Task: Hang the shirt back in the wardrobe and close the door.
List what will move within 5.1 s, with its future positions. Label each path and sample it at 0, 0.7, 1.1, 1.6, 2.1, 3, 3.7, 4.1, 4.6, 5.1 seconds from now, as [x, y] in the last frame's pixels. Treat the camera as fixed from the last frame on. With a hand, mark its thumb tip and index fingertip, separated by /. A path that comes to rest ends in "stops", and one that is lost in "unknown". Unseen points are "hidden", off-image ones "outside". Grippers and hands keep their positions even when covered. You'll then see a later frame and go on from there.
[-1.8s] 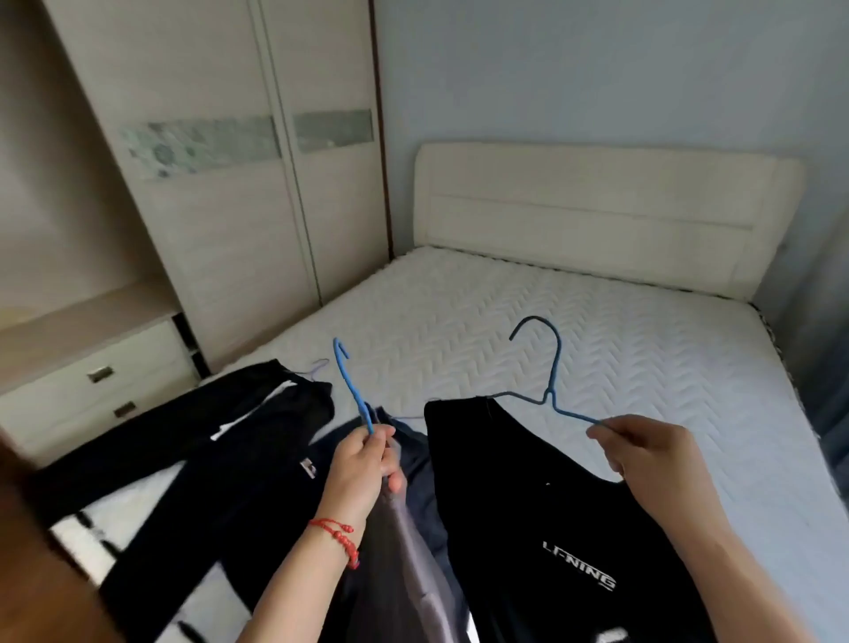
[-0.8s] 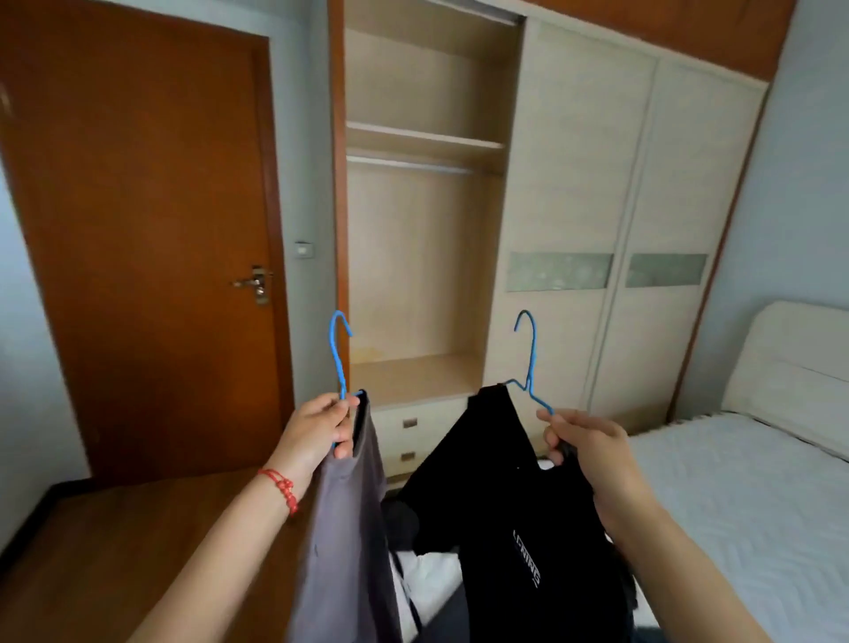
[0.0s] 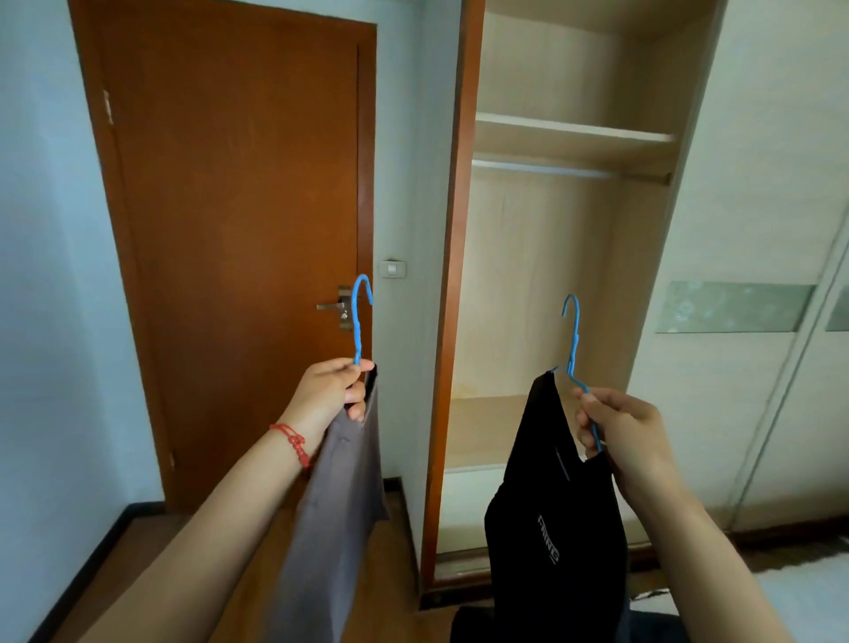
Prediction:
mauve T-shirt on blue hanger: [332, 530] [427, 414] [486, 360] [519, 346] [540, 324] [558, 276] [569, 251] stops
black T-shirt on blue hanger: [557, 537] [533, 415] [553, 364] [561, 342] [586, 318] [609, 266] [610, 241] [603, 241] [607, 246] [605, 248]
left hand: [357, 363]/[374, 363] [453, 310]/[460, 319] [495, 287]/[500, 294] [526, 268]/[526, 274] [549, 252]/[553, 256] [565, 209]/[572, 210] [579, 184]/[584, 185] [574, 194]/[580, 194] stops
right hand: [581, 397]/[569, 408] [556, 326]/[547, 333] [568, 298]/[562, 304] [582, 278]/[575, 282] [600, 261]/[594, 266] [622, 213]/[618, 216] [617, 192]/[615, 192] [611, 200]/[610, 201] [626, 201]/[623, 206] [628, 203]/[626, 205]

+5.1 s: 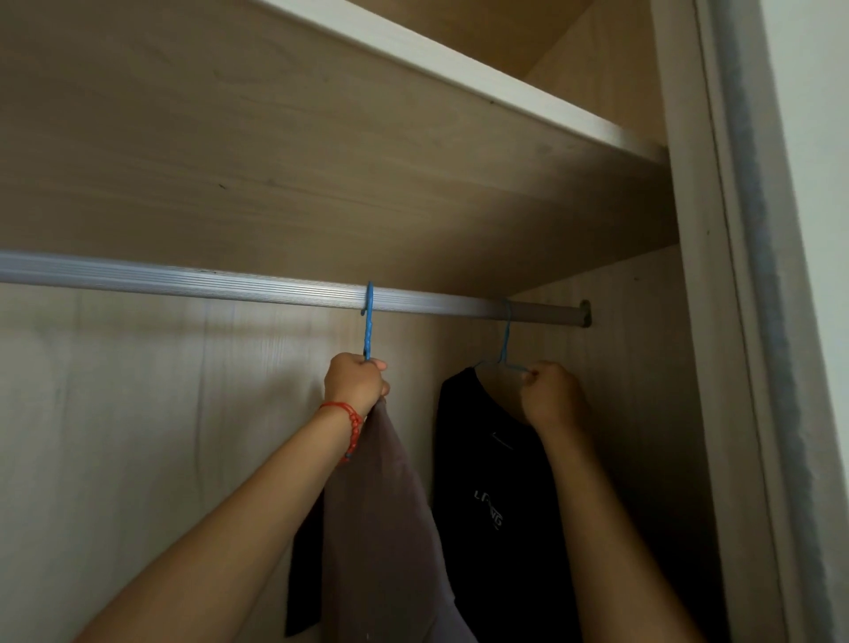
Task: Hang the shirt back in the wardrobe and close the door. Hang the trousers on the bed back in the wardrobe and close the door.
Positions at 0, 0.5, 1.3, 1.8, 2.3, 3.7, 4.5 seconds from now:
mauve T-shirt on blue hanger: [385, 550] [397, 574] outside outside hidden hidden hidden
black T-shirt on blue hanger: [501, 530] [507, 539] [555, 513] hidden hidden hidden hidden
left hand: [370, 373]/[384, 365] [377, 357]/[389, 369] [270, 489]/[291, 480] outside unknown
right hand: [532, 375]/[525, 379] [543, 380]/[532, 371] [382, 429]/[369, 412] outside unknown

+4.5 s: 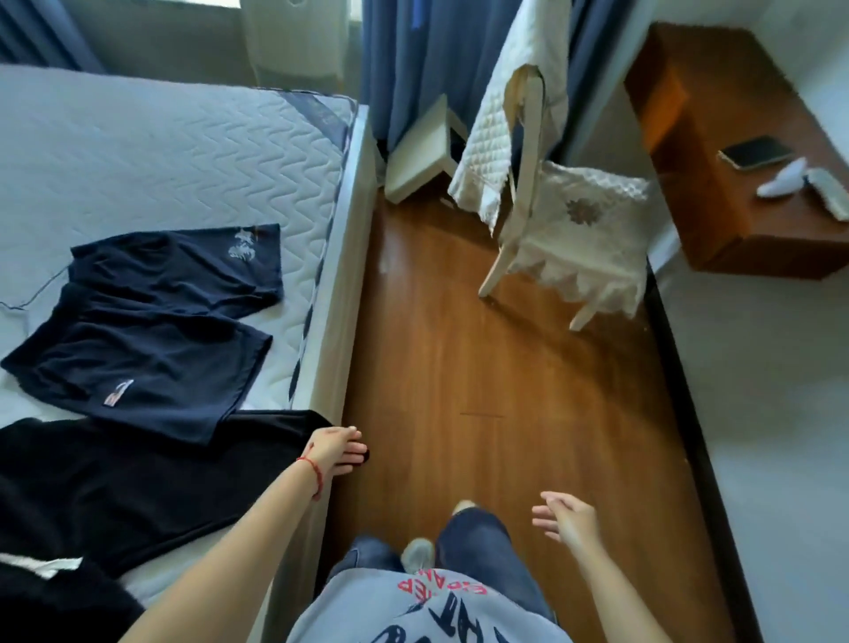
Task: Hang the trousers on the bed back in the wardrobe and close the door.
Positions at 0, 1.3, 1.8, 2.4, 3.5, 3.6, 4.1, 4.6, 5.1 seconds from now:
black drawstring trousers on purple hanger: [106, 510] [106, 510] [106, 510] [106, 510] [106, 510] [106, 510] [88, 500] [69, 490] [22, 413]
navy shorts on purple hanger: [159, 325] [159, 325] [159, 325] [159, 325] [161, 324] [158, 322] [160, 322] [143, 315] [84, 248]
left hand: [355, 428]/[364, 438] [203, 320]/[212, 313] [180, 313]/[179, 336] [196, 349]/[154, 351] outside outside unknown
right hand: [549, 502]/[537, 500] [310, 225]/[307, 231] [213, 232]/[209, 239] [58, 278]/[45, 275] [58, 291]/[68, 293] [60, 291]/[68, 291] [61, 292]/[67, 293] [48, 270]/[54, 274] outside

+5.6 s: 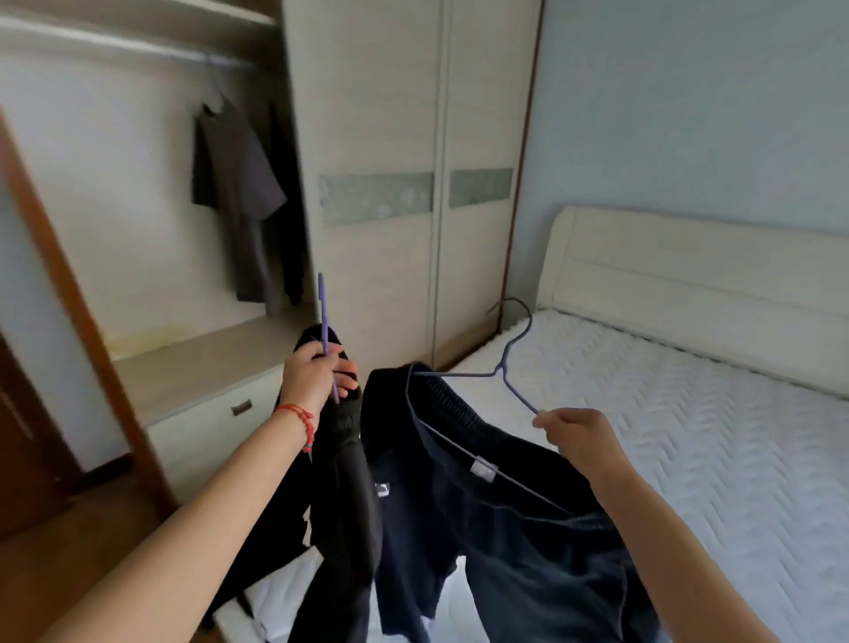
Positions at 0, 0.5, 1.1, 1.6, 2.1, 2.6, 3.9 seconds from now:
black drawstring trousers on purple hanger: [325, 510] [81, 506] outside [37, 332] [109, 247] [140, 224] [172, 151]
navy shorts on purple hanger: [497, 530] [223, 473] [67, 395] [120, 290] [150, 234] [165, 214] [215, 137]
left hand: [333, 353]/[345, 351] outside outside [14, 222]/[31, 230] [104, 179]/[112, 182] [148, 170]/[149, 167] [147, 83]/[150, 86]
right hand: [538, 414]/[532, 431] [284, 342]/[276, 341] [124, 319]/[116, 324] [147, 236]/[140, 239] [182, 206]/[176, 208] [198, 187]/[192, 192] [196, 94]/[192, 98]

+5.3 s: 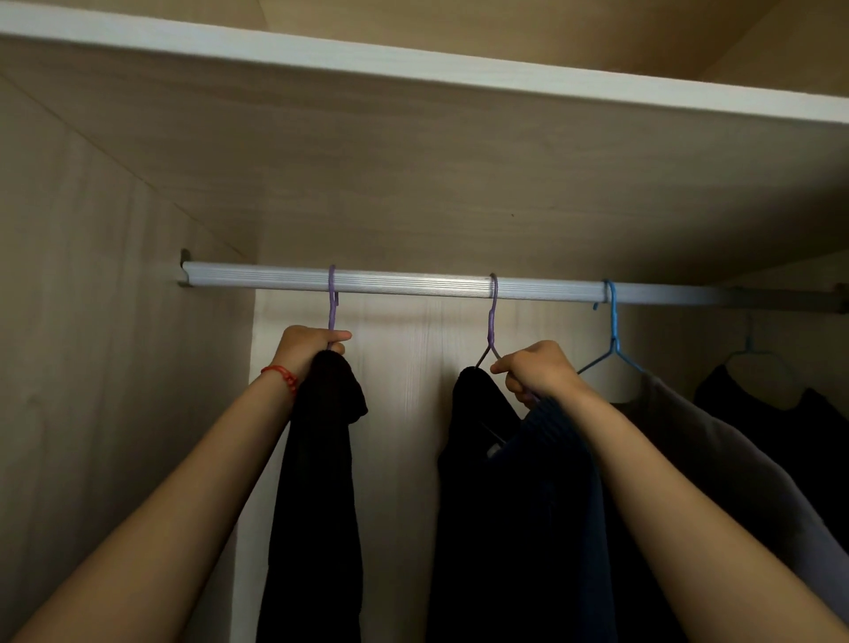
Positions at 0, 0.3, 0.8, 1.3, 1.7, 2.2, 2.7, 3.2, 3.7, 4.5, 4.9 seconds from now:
black drawstring trousers on purple hanger: [316, 510] [334, 514] [352, 518] [359, 521] [353, 563] stops
navy shorts on purple hanger: [517, 524] [526, 532] [529, 541] [531, 548] [537, 566] [537, 566] [537, 566] [537, 566] [537, 566] hidden hidden
cream sliding wardrobe door: outside outside outside outside outside outside outside outside outside outside [586, 311]
left hand: [349, 339]/[338, 344] [356, 339]/[355, 341] [372, 339]/[366, 344] [365, 334]/[362, 345] [460, 255]/[463, 243] [551, 167]/[553, 88] [542, 95]/[561, 61] [572, 140]/[562, 79] [512, 91]/[517, 47] unknown
right hand: [497, 369]/[496, 377] [496, 370]/[495, 377] [494, 369]/[500, 382] [508, 363]/[506, 378] [575, 349]/[555, 342] outside outside outside outside [281, 469]/[478, 436] outside/[76, 414]

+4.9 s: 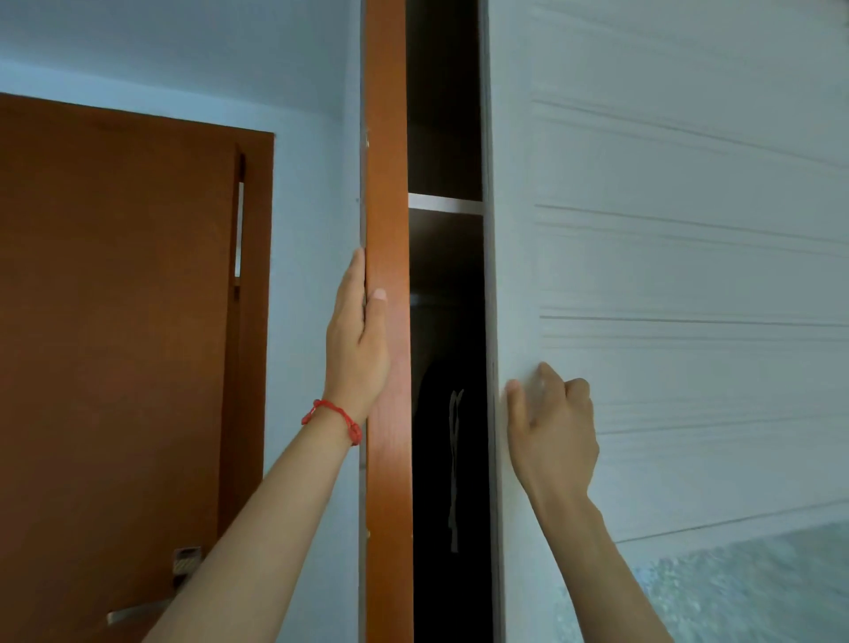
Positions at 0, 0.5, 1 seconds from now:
cream sliding wardrobe door: [677, 331] [621, 326] [621, 330]
right hand: [517, 379]/[540, 360] [449, 387]/[462, 354] [450, 387]/[463, 352]

